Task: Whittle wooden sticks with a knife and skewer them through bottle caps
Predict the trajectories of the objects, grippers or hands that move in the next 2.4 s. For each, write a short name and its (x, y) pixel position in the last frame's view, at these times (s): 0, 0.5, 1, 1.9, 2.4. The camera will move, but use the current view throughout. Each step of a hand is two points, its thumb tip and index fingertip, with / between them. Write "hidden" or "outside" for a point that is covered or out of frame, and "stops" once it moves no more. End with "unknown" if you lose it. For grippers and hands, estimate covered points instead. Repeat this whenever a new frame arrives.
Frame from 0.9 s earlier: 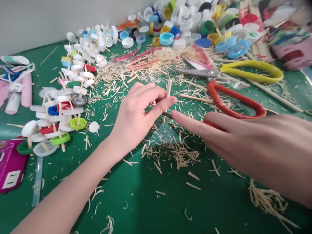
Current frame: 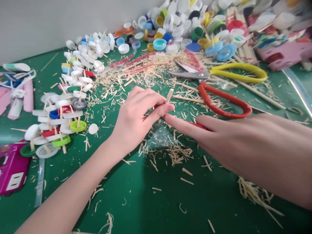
short wooden stick: (167, 103) (166, 104) (161, 99) (163, 101) (164, 103)
red-handled knife: (194, 125) (193, 129) (196, 122) (186, 122) (186, 125)
left hand: (175, 106)/(164, 114) (174, 107)/(162, 113) (168, 103)/(161, 109) (170, 103)/(163, 111) (170, 104)/(164, 110)
right hand: (238, 142)/(172, 116) (231, 147)/(172, 122) (225, 131)/(173, 115) (207, 136)/(164, 114) (203, 137)/(163, 118)

